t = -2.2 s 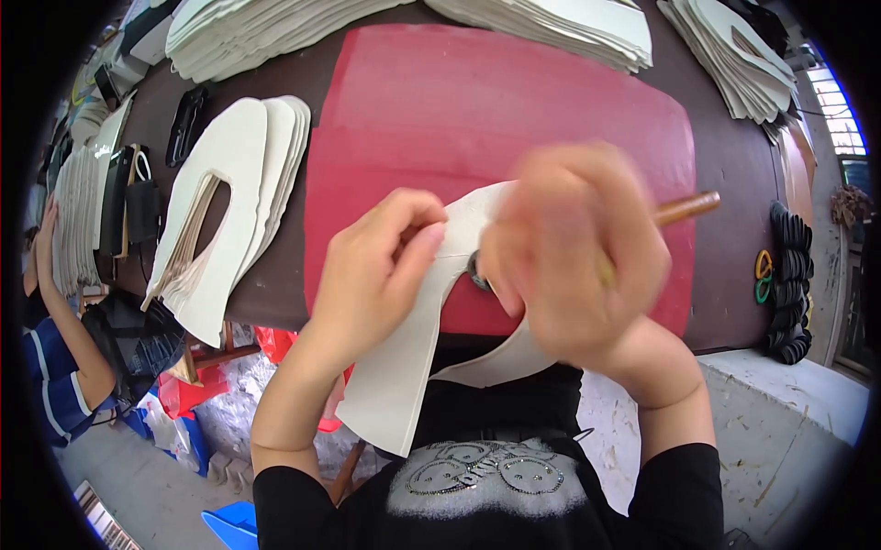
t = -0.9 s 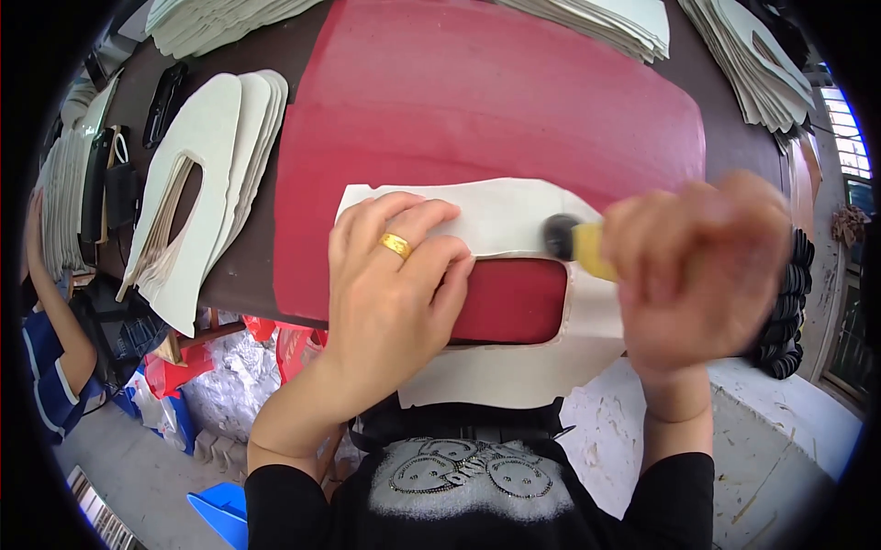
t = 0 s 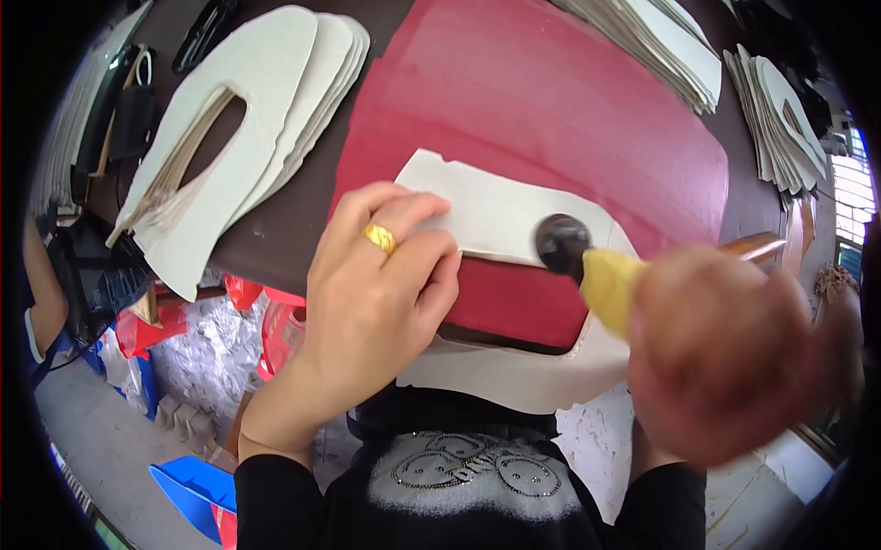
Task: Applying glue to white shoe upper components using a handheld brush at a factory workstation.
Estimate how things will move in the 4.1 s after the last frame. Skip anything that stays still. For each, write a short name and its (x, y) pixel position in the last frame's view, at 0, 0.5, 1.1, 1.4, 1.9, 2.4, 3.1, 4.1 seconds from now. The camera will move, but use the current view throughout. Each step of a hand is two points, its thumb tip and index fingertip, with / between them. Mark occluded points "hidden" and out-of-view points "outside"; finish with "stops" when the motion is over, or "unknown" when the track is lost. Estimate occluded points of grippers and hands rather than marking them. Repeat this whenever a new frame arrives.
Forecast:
hammer with yellow-wrapped wooden handle: (610, 286) (508, 250) (709, 314) (702, 309) (707, 312) (700, 310) (694, 276) (712, 372)
white U-shaped shoe upper: (516, 217) (480, 204) (511, 168) (253, 111) (251, 97) (217, 85) stops
white U-shaped shoe upper: (668, 39) (668, 39) (668, 39) (668, 39) (668, 39) outside (619, 66) (433, 205)
left hand: (431, 254)/(437, 251) (394, 237)/(396, 229) (367, 227)/(322, 179) (182, 79)/(160, 56) (324, 156)/(290, 99) outside outside (592, 299)/(595, 301)
right hand: (740, 188)/(649, 207) (628, 115)/(538, 151) (784, 317)/(776, 306) (777, 310)/(762, 304) (778, 326)/(762, 290) (762, 316)/(763, 273) (770, 281)/(769, 242) (779, 338)/(746, 341)

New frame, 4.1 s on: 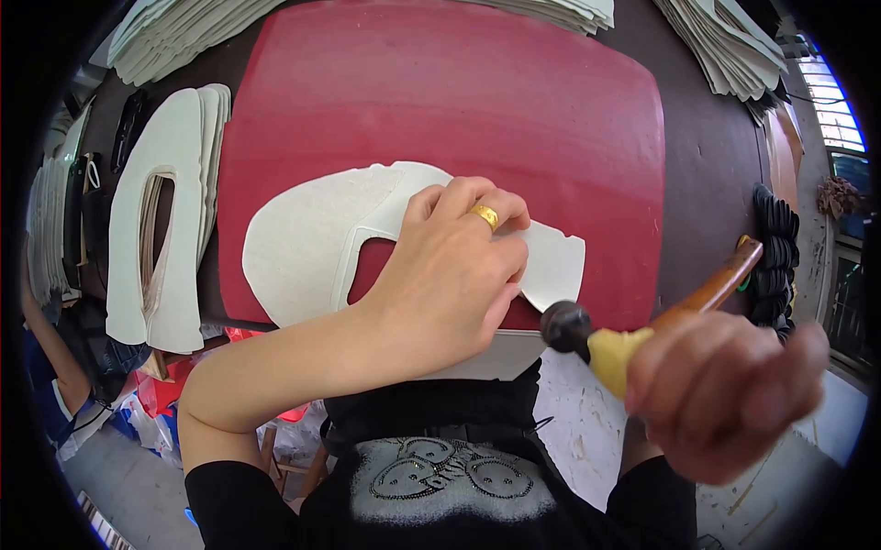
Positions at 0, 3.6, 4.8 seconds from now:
hammer with yellow-wrapped wooden handle: (615, 355) (317, 241) (330, 290)
white U-shaped shoe upper: (337, 227) (323, 225) (365, 218)
left hand: (500, 281)/(499, 283) (327, 238)/(318, 248) (354, 261)/(350, 257)
right hand: (733, 282)/(672, 297) (398, 75)/(318, 158) (418, 202)/(356, 240)

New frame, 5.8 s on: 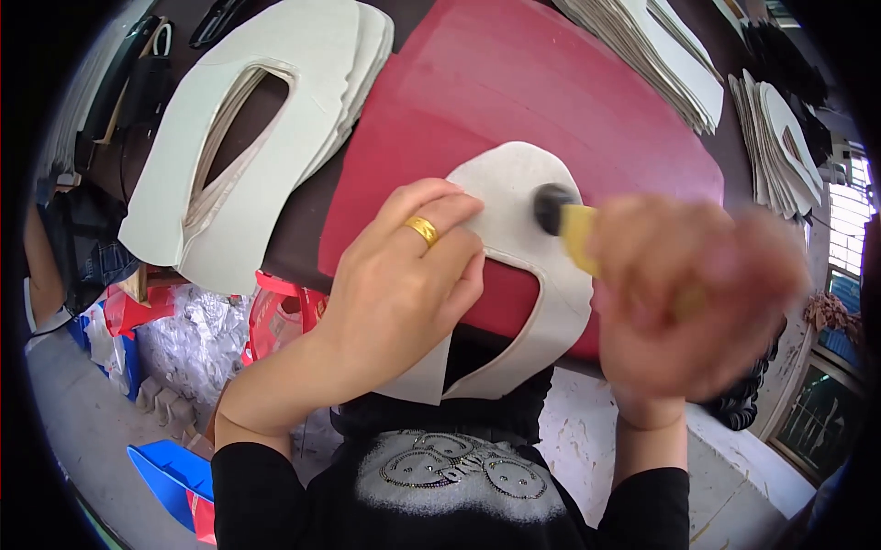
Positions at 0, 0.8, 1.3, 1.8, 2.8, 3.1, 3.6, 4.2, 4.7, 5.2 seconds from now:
hammer with yellow-wrapped wooden handle: (581, 234) (652, 337) (658, 313) (641, 261) (529, 291) (720, 348) (689, 285) (597, 327) (552, 310) (707, 338)
white U-shaped shoe upper: (512, 223) (593, 254) (580, 249) (528, 223) (465, 210) (590, 237) (560, 240) (518, 228) (498, 229) (557, 212)
left hand: (457, 253)/(466, 255) (546, 247)/(545, 247) (531, 250)/(536, 249) (504, 256)/(510, 252) (411, 279)/(418, 270) (541, 279)/(548, 270) (504, 280)/(515, 271) (425, 286)/(433, 279) (399, 291)/(408, 275) (424, 242)/(386, 225)
right hand: (751, 285)/(704, 296) (784, 307)/(733, 300) (765, 263)/(747, 206) (758, 282)/(751, 255) (821, 315)/(762, 325) (836, 405)/(811, 411) (770, 285)/(717, 277) (726, 247)/(651, 256) (810, 341)/(770, 365) (782, 359)/(770, 356)

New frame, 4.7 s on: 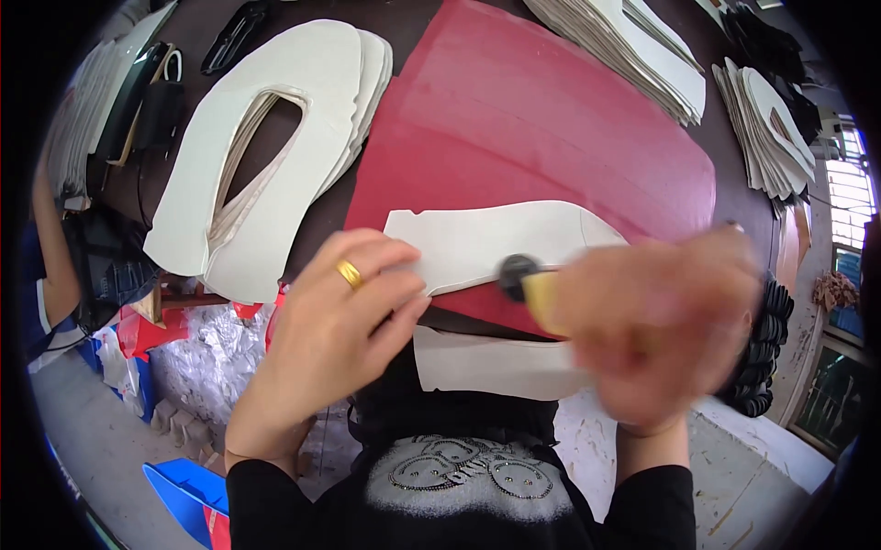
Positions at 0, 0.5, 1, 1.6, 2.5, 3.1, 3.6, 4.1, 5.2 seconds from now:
hammer with yellow-wrapped wooden handle: (544, 297) (707, 324) (696, 323) (696, 324) (695, 309) (717, 338) (698, 327) (677, 326) (642, 274)
white U-shaped shoe upper: (496, 236) (553, 217) (275, 81) (246, 80) stops
white U-shaped shoe upper: (654, 44) (654, 44) (654, 44) outside (741, 52) (537, 186) (514, 208) (500, 209) (478, 172)
left hand: (407, 298)/(414, 283) (426, 246)/(392, 231) (329, 193)/(310, 122) outside outside (580, 309)/(606, 284) (588, 307)/(583, 305) (580, 291)/(575, 292) (546, 242)/(539, 239)
right hand: (794, 298)/(753, 322) (785, 335)/(772, 333) (768, 331)/(753, 330) (764, 347)/(745, 323) (763, 309)/(750, 303) (802, 349)/(780, 338) (771, 327)/(726, 330) (763, 299)/(719, 318) (753, 241)/(714, 244)

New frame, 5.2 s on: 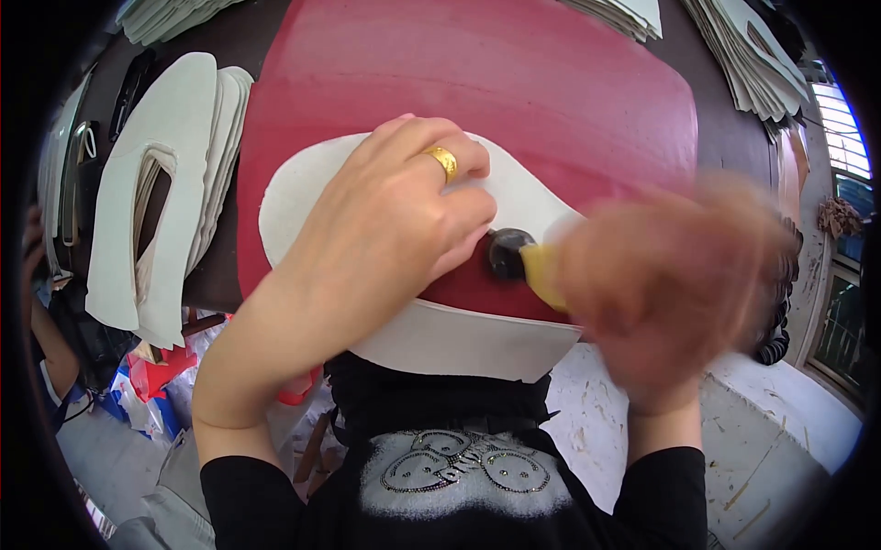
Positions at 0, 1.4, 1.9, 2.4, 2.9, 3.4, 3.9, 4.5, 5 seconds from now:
hammer with yellow-wrapped wooden handle: (542, 271) (439, 244) (419, 223) (382, 251) (324, 265) (457, 283) (479, 256) (347, 233) (611, 290)
white U-shaped shoe upper: (324, 186) (445, 190) (440, 184) (408, 183) (386, 188) (439, 186) (412, 186) (385, 175) (474, 206)
left hand: (462, 229)/(450, 228) (414, 226)/(414, 227) (407, 231)/(408, 228) (393, 239)/(390, 233) (374, 253)/(370, 250) (389, 238)/(388, 240) (371, 238)/(369, 237) (356, 243)/(357, 239) (391, 221)/(391, 218)
right hand: (734, 191)/(664, 205) (647, 87)/(569, 102) (614, 88)/(537, 133) (565, 13)/(489, 73) (475, 40)/(387, 84) (684, 182)/(558, 214) (639, 117)/(517, 139) (540, 14)/(424, 108) (747, 146)/(642, 196)

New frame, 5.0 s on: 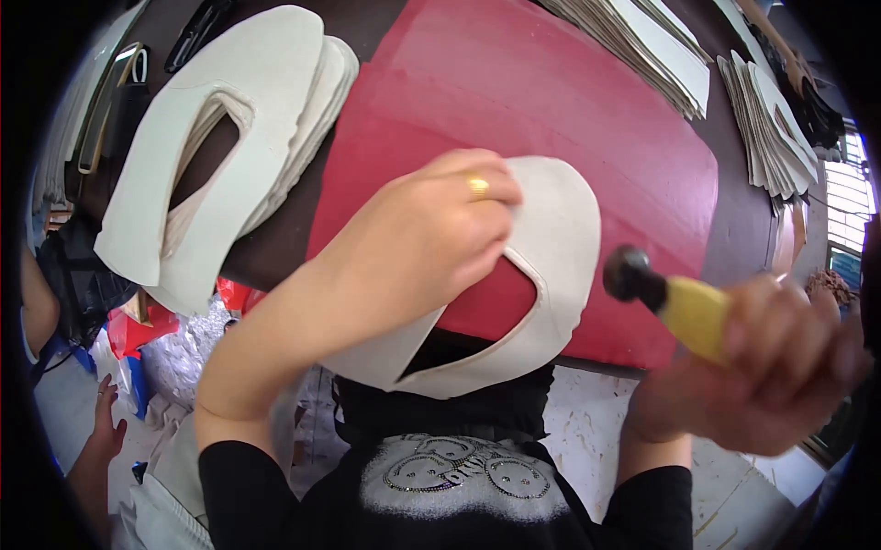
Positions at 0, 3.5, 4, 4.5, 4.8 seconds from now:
hammer with yellow-wrapped wooden handle: (695, 315) (667, 319) (614, 300) (548, 296) (745, 242)
white U-shaped shoe upper: (551, 234) (555, 233) (521, 241) (469, 241) (448, 236)
left hand: (471, 230)/(474, 228) (477, 278)/(489, 276) (442, 279)/(451, 277) (406, 289)/(415, 281) (401, 289)/(405, 281)
right hand: (776, 248)/(725, 266) (748, 292)/(696, 295) (700, 230)/(667, 255) (609, 235)/(604, 255) (682, 225)/(585, 233)

